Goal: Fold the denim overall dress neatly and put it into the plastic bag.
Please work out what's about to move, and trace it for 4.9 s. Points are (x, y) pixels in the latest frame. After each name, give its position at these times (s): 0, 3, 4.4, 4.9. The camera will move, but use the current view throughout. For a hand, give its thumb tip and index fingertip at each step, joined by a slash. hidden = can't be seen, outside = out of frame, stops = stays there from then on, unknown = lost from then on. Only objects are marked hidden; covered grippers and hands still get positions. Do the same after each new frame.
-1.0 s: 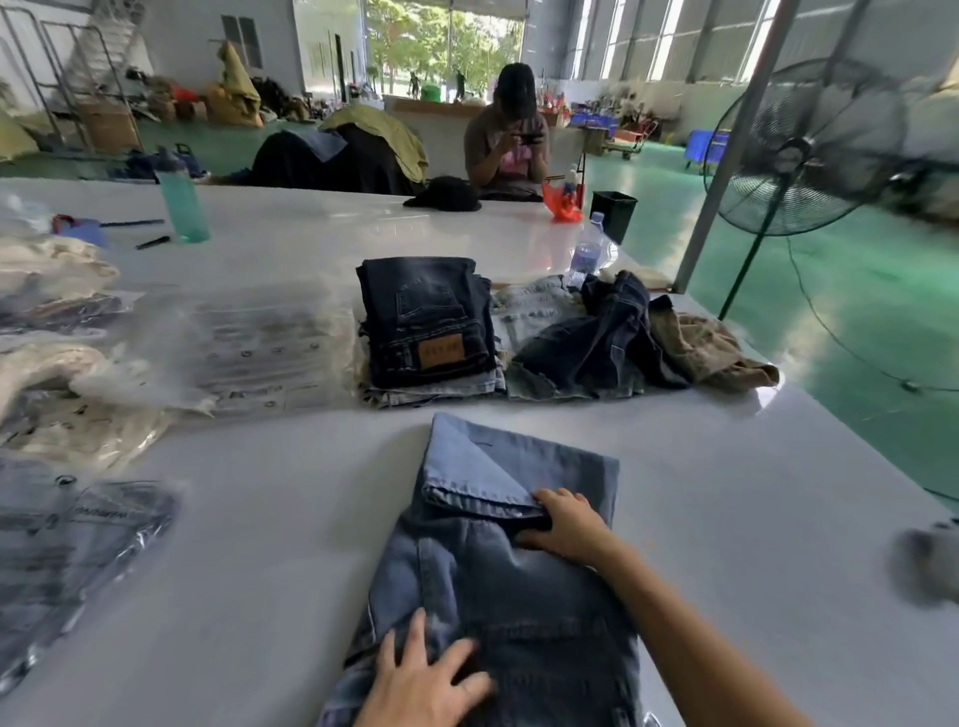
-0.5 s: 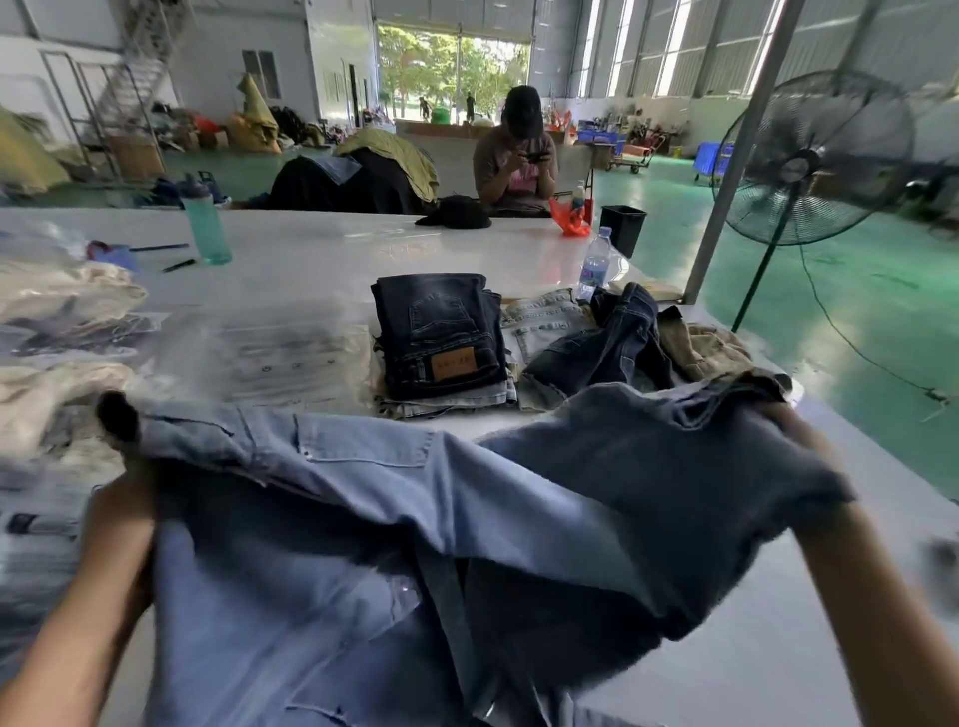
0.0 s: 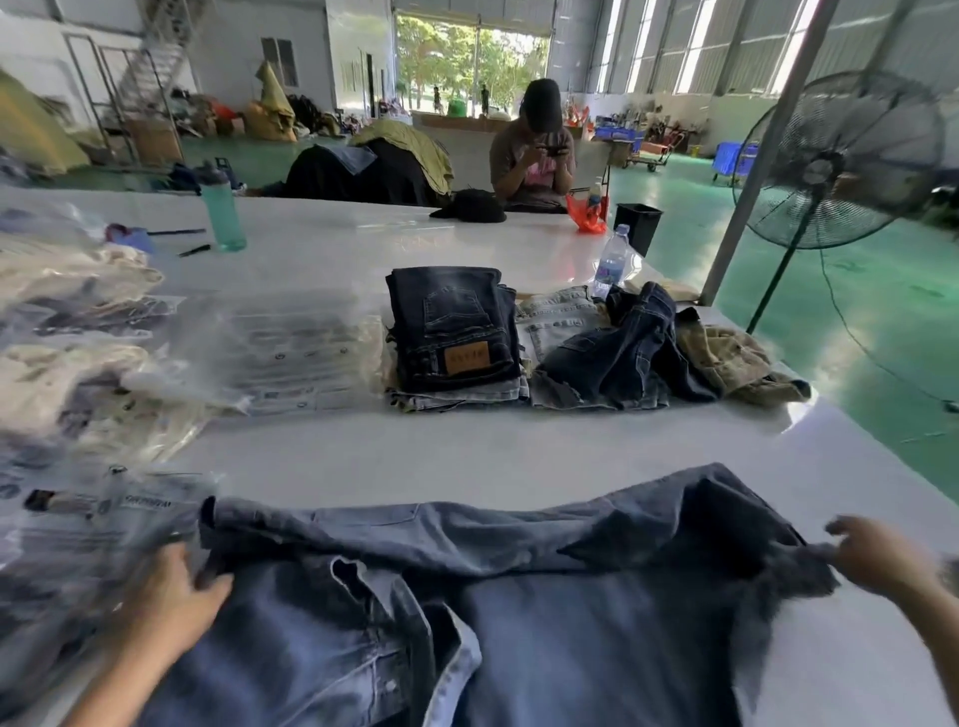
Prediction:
blue denim overall dress: (494, 615) (622, 568) (415, 538) (403, 530)
left hand: (215, 599)/(191, 584) (355, 517)/(326, 450) unknown
right hand: (825, 527)/(844, 515) (539, 572)/(545, 549) (761, 616)/(794, 574) (730, 615)/(740, 620)

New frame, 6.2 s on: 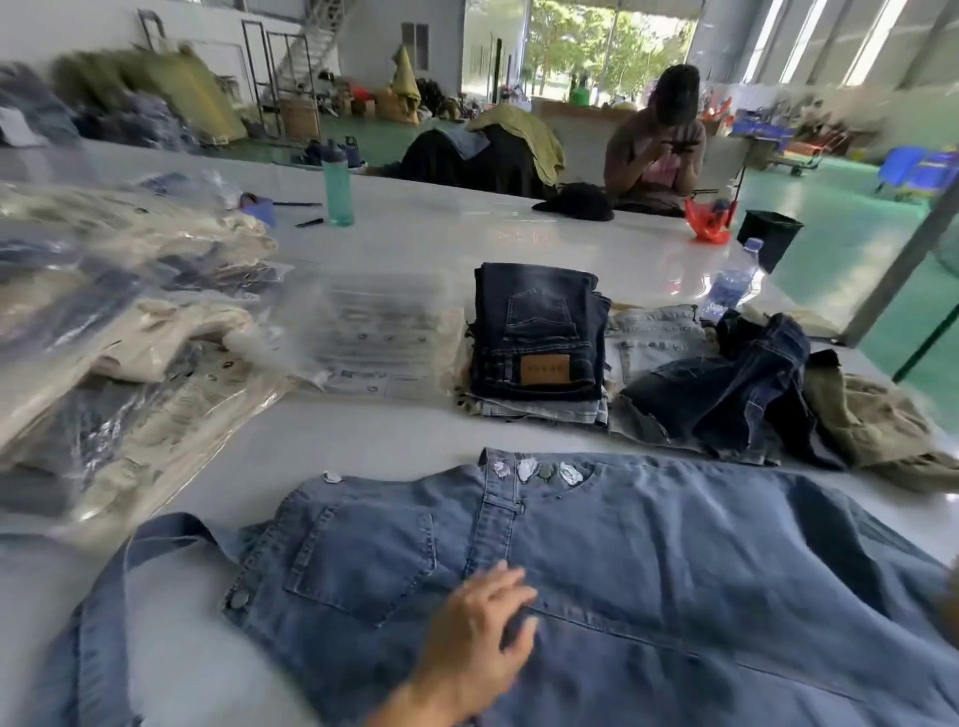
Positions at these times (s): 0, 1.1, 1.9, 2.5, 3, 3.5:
blue denim overall dress: (584, 607) (546, 601) (512, 587) (559, 529) (481, 538) (497, 603)
left hand: (530, 621)/(533, 588) (202, 419)/(209, 407) (214, 478)/(193, 469) (341, 571)/(328, 585) (244, 472)/(210, 448) (395, 626)/(386, 597)
right hand: (858, 565)/(868, 564) (395, 625)/(424, 550) (410, 682)/(422, 610) (511, 449)/(489, 419) (457, 394)/(469, 368) outside

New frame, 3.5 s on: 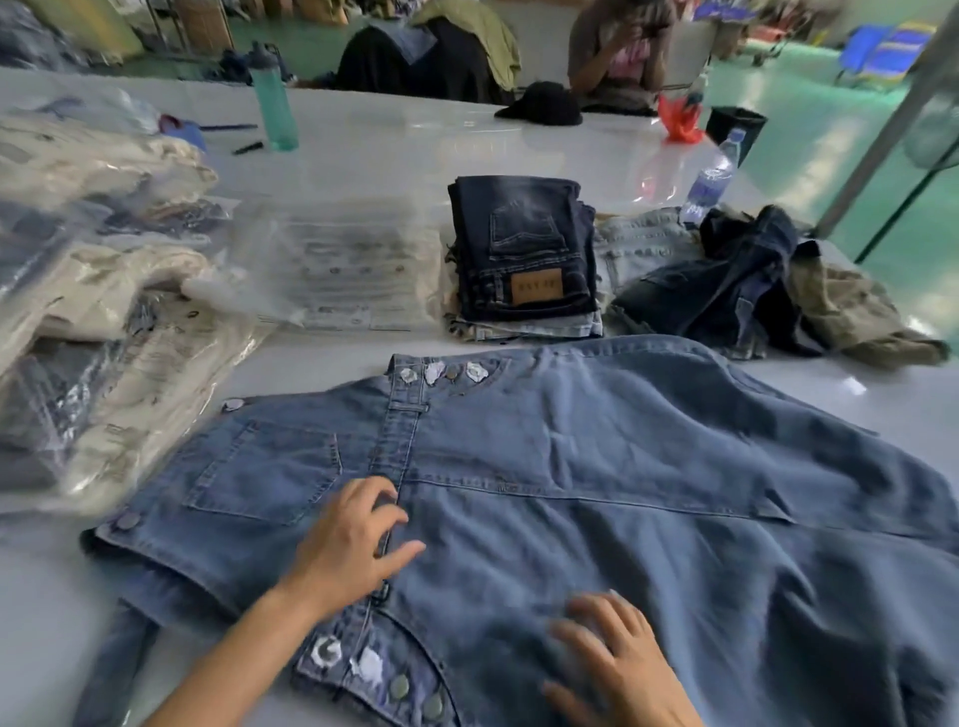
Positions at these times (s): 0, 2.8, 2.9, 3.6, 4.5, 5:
blue denim overall dress: (524, 510) (572, 496) (594, 496) (574, 512) (530, 506) (546, 511)
right hand: (546, 655)/(541, 632) (911, 565)/outside outside (697, 506)/(713, 467) (485, 531)/(495, 523) (476, 583)/(493, 531)

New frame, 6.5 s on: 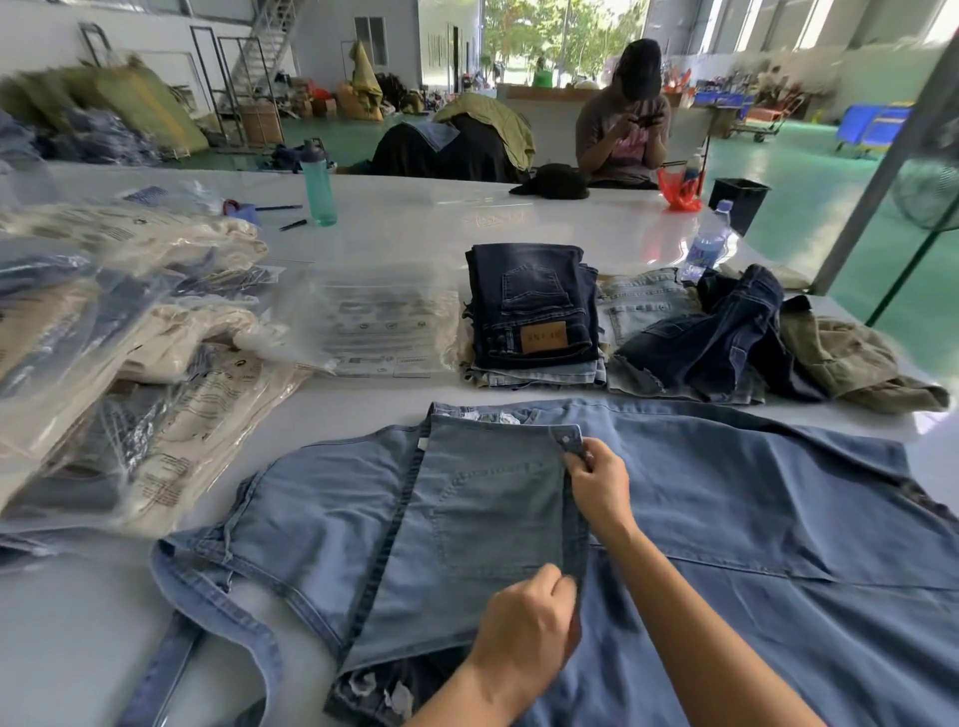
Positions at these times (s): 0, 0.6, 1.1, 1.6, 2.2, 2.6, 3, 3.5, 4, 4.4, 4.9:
blue denim overall dress: (614, 555) (612, 553) (606, 541) (597, 538) (594, 542) (600, 543) (595, 542) (592, 535) (599, 530) (625, 537) (634, 543)
left hand: (583, 652)/(556, 636) (434, 613)/(411, 632) (420, 551)/(395, 505) (391, 534)/(359, 496) (389, 608)/(390, 556) (506, 606)/(478, 568) (533, 586)/(526, 596) (230, 543)/(236, 573) (289, 394)/(294, 396) (523, 573)/(519, 558) (450, 528)/(432, 511)
right hand: (569, 463)/(565, 461) (573, 520)/(566, 514) (557, 535)/(583, 495) (543, 518)/(562, 478) (521, 609)/(524, 564) (543, 481)/(552, 477) (538, 456)/(553, 432) (464, 549)/(466, 503) (459, 598)/(463, 570) (546, 527)/(533, 510) (526, 505)/(526, 490)

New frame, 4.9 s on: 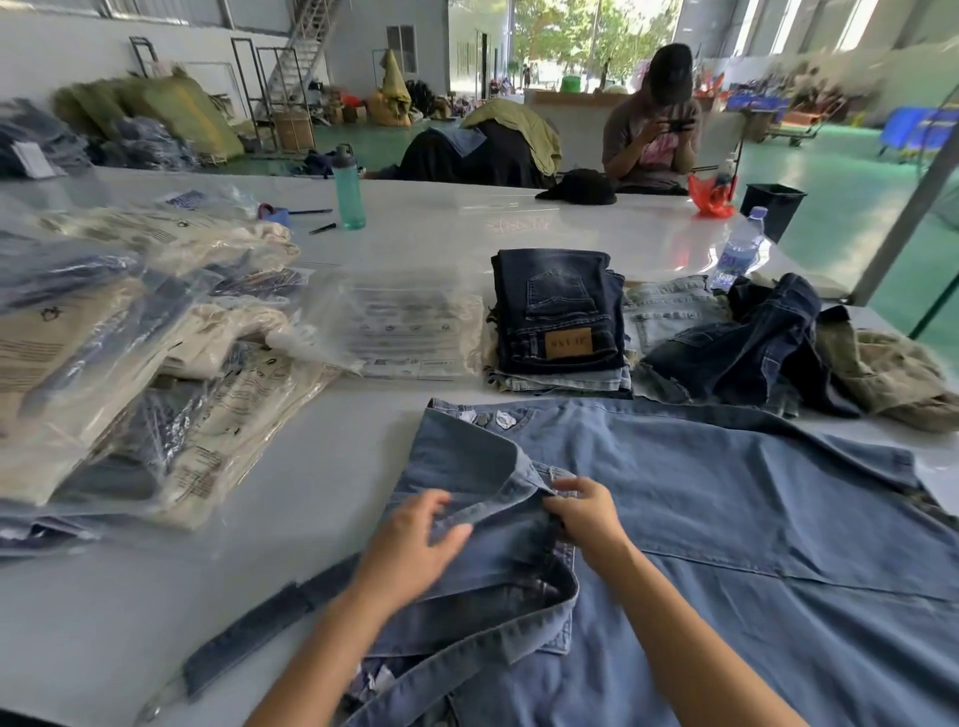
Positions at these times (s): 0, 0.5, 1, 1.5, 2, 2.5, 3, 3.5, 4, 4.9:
blue denim overall dress: (659, 555) (647, 552) (638, 546) (581, 532) (587, 537) (595, 543) (597, 543) (578, 557) (587, 557) (594, 557)
left hand: (472, 530)/(455, 512) (443, 539)/(444, 526) (400, 517)/(359, 528) (335, 516)/(300, 534) (287, 614)/(285, 603) (615, 574)/(671, 536) (409, 573)/(393, 539) (370, 605)/(357, 538) (350, 637)/(342, 562) (525, 714)/outside
right hand: (548, 511)/(548, 496) (525, 459)/(543, 502) (550, 493)/(569, 502) (484, 516)/(501, 519) (490, 522)/(497, 498) (592, 517)/(615, 497) (460, 533)/(482, 545) (525, 613)/(511, 598) (511, 602)/(510, 595) (530, 601)/(550, 611)

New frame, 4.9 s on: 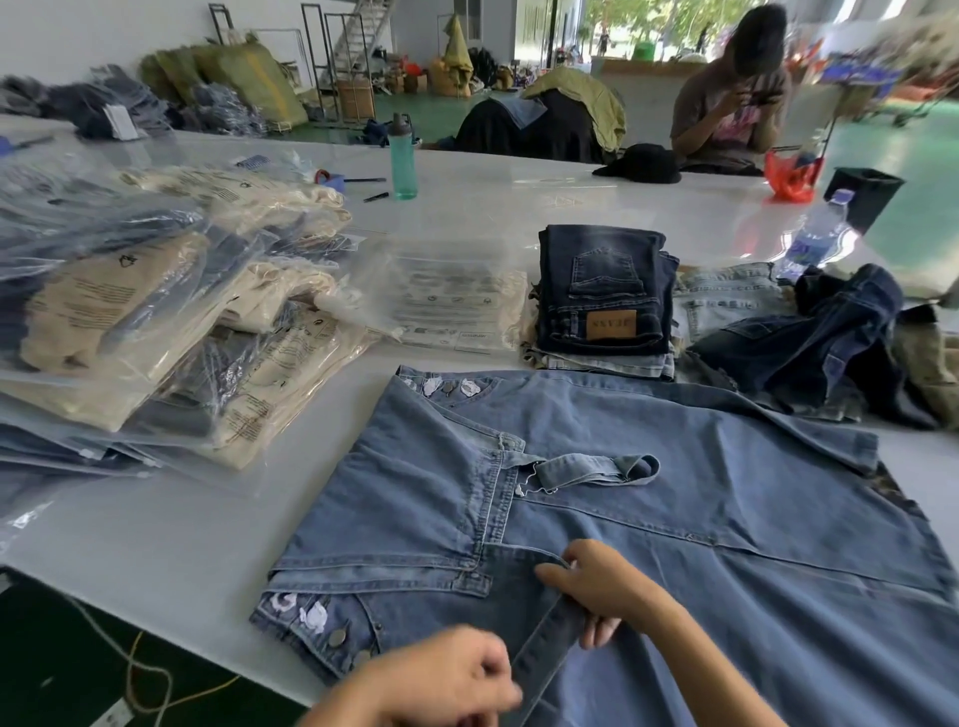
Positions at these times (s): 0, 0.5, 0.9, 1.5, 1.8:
left hand: (528, 677)/(502, 700) (447, 614)/(413, 646) (323, 454)/(282, 460) (328, 502)/(294, 491) (305, 493)/(262, 479)
right hand: (545, 574)/(564, 586) (519, 532)/(518, 563) (469, 543)/(469, 537) (434, 593)/(423, 555) (430, 575)/(422, 536)

